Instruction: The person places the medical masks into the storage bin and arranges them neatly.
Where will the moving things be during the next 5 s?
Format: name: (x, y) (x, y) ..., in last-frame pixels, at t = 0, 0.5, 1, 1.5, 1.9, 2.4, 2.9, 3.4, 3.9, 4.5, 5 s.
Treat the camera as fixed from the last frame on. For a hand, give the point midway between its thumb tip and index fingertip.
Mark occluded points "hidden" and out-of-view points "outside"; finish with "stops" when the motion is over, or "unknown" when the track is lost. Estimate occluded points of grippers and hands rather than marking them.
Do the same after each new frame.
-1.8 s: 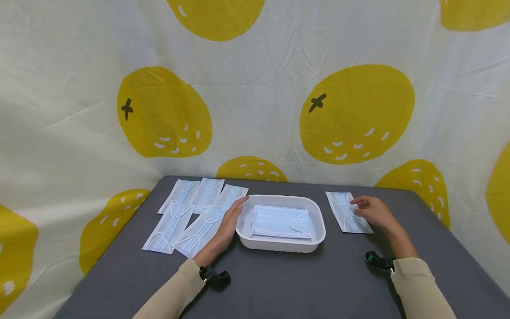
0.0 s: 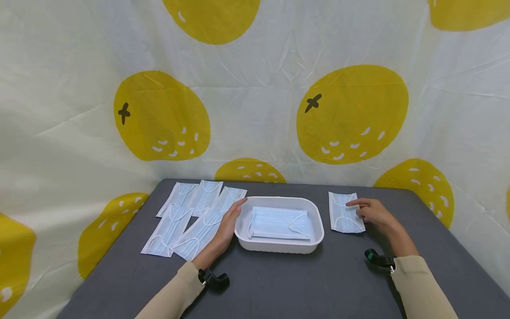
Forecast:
light blue medical mask: (346, 213) (343, 214) (347, 213) (346, 215) (344, 215) (344, 214) (346, 215) (346, 208) (345, 200) (341, 194) (331, 192)
right hand: (360, 210) (352, 209) (354, 210) (354, 212) (350, 211) (347, 211) (349, 211) (350, 204) (348, 196) (343, 191) (334, 189)

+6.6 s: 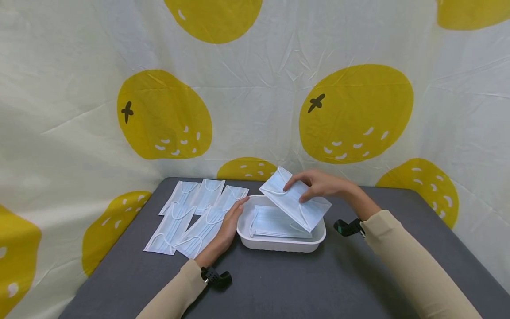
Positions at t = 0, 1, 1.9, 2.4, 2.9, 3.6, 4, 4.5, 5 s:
light blue medical mask: (295, 199) (285, 209) (282, 218) stops
right hand: (297, 196) (289, 209) (285, 217) (286, 217) (285, 216) (283, 209) (282, 208) (279, 209) (284, 203)

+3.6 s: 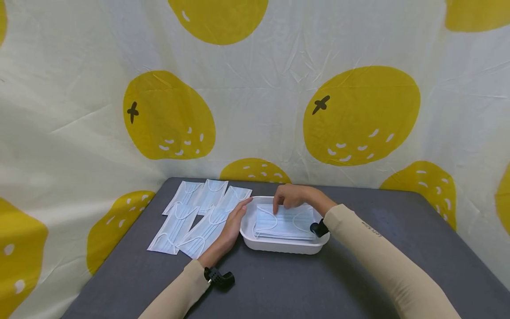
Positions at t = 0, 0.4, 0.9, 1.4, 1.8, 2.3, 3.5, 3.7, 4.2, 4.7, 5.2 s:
right hand: (286, 210) (285, 209) (282, 211) (287, 205) (302, 194) (317, 197) (309, 202) stops

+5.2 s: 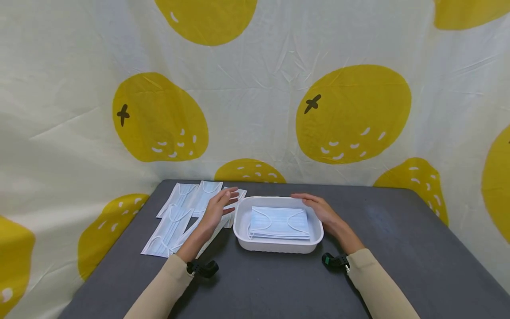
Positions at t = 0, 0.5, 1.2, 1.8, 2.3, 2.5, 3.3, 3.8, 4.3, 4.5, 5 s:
light blue medical mask: (178, 199) (178, 199) (178, 199) (178, 199) (178, 199) (179, 199) (174, 194) (171, 184) (176, 174) (180, 170) (197, 168)
left hand: (238, 190) (208, 177) (178, 185) (170, 194) (171, 197) (172, 199) (169, 192) (166, 180) (172, 169) (175, 165) (192, 165)

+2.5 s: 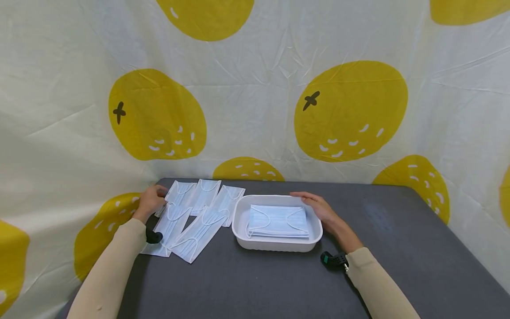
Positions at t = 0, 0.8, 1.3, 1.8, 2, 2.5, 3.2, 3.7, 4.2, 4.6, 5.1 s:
light blue medical mask: (176, 198) (172, 192) (168, 182) (174, 171) (177, 168) (195, 165) (221, 172) (237, 176) (252, 182) (259, 184) (267, 189)
left hand: (170, 198) (167, 191) (164, 179) (170, 167) (172, 164) (189, 163) (217, 167) (234, 171) (249, 177) (256, 178) (265, 183)

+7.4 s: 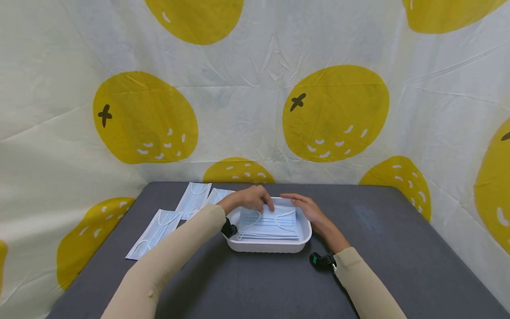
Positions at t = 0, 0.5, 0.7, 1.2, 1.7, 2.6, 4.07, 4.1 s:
left hand: (271, 211) (270, 209) (271, 206) (272, 203) (271, 198) (212, 198) (161, 215) (160, 216)

